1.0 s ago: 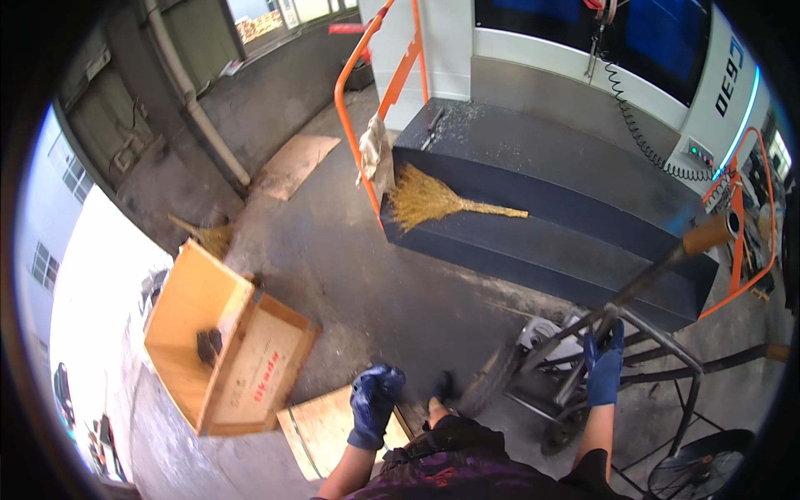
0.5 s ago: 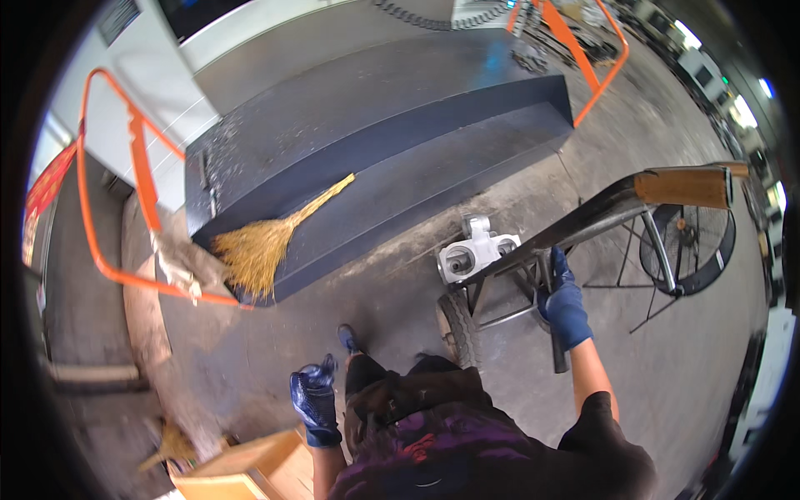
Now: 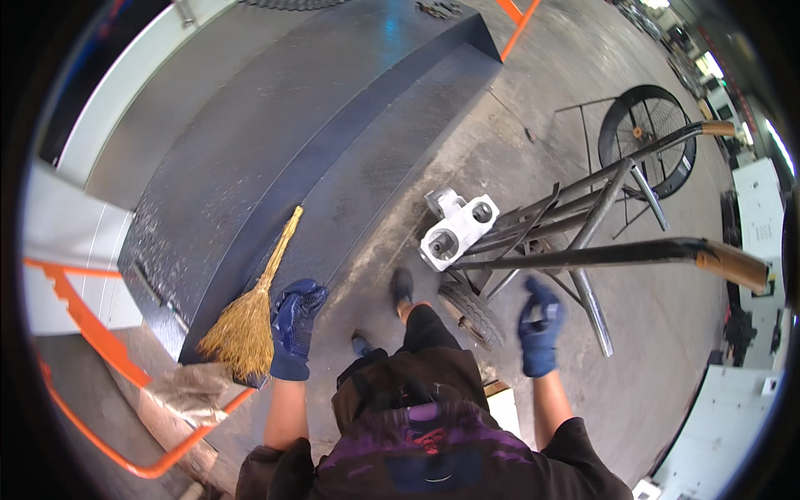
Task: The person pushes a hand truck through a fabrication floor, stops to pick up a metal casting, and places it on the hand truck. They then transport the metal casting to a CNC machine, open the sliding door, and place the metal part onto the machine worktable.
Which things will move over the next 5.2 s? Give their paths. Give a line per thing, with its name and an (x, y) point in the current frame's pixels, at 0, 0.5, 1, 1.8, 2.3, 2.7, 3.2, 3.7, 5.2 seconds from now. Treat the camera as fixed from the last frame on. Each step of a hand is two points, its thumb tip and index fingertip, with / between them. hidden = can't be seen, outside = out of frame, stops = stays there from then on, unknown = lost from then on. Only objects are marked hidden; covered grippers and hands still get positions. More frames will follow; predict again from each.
silver metal casting: (455, 227) (455, 227) (455, 227) (449, 234) (442, 217) (435, 226) (469, 165) (488, 59) outside
left hand: (299, 298)/(308, 287) (354, 232)/(368, 243) (402, 189)/(405, 191) (432, 233)/(437, 238) (415, 210)/(420, 216) (373, 187)/(376, 197) (408, 151)/(411, 146) (490, 86)/(500, 95) unknown
right hand: (529, 296)/(530, 279) (471, 235)/(461, 235) (511, 242)/(497, 244) (501, 225)/(489, 223) (475, 211)/(473, 213) (455, 229)/(465, 234) (524, 166)/(503, 164) (528, 66)/(526, 74) outside

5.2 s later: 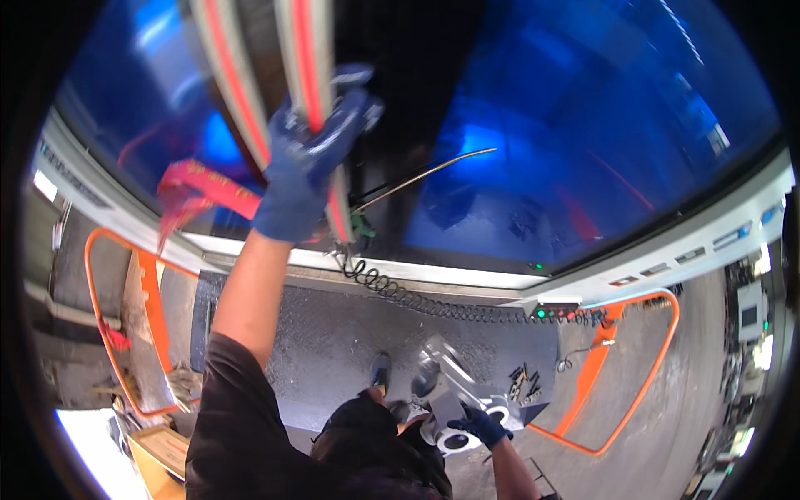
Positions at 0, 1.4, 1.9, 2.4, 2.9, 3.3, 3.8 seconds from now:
silver metal casting: (452, 406) (494, 392) (473, 389) (483, 391) (488, 373) (454, 322) (355, 226)
sliding machine door with blue window: (550, 150) (662, 121) (691, 162) (694, 191) (694, 191) (694, 191) hidden
left hand: (367, 119)/(351, 84) (612, 199)/(605, 190) (643, 228)/(648, 212) (236, 89)/(185, 90) (169, 87)/(138, 97) (114, 123)/(108, 121) (82, 148)/(80, 146)
right hand: (453, 424)/(452, 407) (499, 408)/(492, 405) (473, 393)/(466, 393) (480, 394)/(479, 399) (505, 376)/(494, 376) (480, 310)/(470, 317) (377, 222)/(368, 215)

